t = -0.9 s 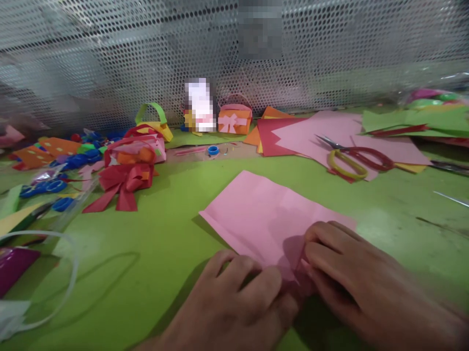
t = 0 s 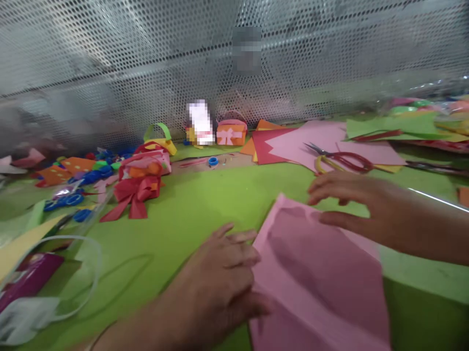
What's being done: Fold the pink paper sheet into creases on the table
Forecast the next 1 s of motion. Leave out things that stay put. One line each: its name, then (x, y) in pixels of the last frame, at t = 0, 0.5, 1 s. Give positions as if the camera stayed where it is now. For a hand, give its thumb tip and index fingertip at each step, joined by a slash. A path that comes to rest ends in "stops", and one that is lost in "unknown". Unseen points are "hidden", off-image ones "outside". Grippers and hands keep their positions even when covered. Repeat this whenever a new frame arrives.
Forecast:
pink paper sheet: (319, 278) (297, 286) (297, 304)
left hand: (279, 317)/(255, 297) (232, 255)/(252, 259) (264, 283)/(269, 244)
right hand: (315, 216)/(311, 214) (301, 209)/(296, 201) (291, 225)/(287, 225)

